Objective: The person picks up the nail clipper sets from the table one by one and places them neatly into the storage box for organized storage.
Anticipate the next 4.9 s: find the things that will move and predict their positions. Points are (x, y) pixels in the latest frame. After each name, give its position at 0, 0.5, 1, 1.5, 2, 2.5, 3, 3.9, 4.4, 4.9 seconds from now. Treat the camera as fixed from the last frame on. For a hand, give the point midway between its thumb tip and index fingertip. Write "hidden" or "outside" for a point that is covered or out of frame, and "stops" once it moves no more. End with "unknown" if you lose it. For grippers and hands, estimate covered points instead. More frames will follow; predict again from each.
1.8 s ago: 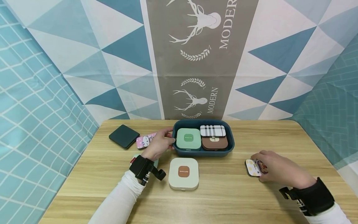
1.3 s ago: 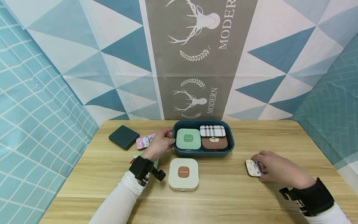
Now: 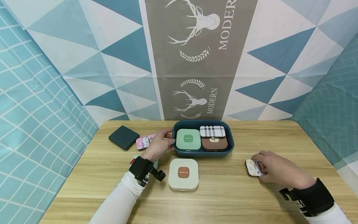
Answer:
cartoon lion print nail clipper case: (257, 167) (258, 166) (259, 162) (258, 159) (255, 154) (251, 148) (245, 144) (233, 139) (226, 137) (220, 136)
right hand: (254, 171) (254, 170) (255, 166) (256, 161) (253, 155) (247, 150) (241, 146) (228, 141) (220, 139) (215, 138)

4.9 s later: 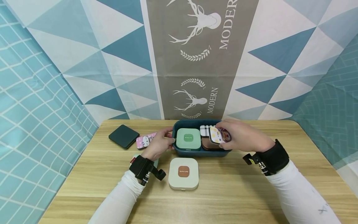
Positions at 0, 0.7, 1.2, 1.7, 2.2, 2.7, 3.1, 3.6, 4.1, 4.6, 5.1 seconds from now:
cartoon lion print nail clipper case: (220, 135) (215, 135) (213, 137) (213, 138) (212, 140) (211, 141) (211, 141) stops
right hand: (215, 138) (210, 138) (208, 139) (207, 141) (207, 142) (207, 142) (207, 143) stops

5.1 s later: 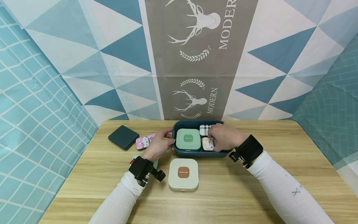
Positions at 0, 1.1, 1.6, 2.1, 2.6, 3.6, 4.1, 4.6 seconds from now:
right hand: (209, 145) (210, 146) (209, 146) (209, 145) (212, 137) (226, 128) (231, 130) (231, 133)

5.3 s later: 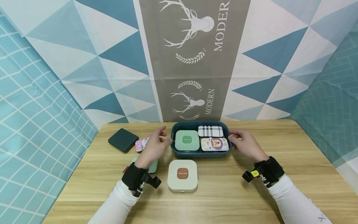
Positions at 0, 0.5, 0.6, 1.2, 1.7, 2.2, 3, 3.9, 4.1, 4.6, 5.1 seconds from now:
left hand: (165, 133) (170, 140) (172, 143) (180, 165) (180, 173) (182, 176) (183, 179) (183, 179) (183, 180) (183, 182) (184, 183)

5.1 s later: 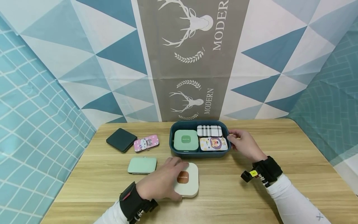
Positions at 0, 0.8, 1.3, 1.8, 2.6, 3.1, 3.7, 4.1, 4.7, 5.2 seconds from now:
cream square nail clipper case with brown label: (183, 179) (183, 178) (182, 174) (181, 167) (182, 153) (181, 144) (182, 138) (183, 136) stops
left hand: (183, 183) (182, 182) (180, 178) (180, 171) (180, 156) (179, 147) (181, 141) (182, 138) stops

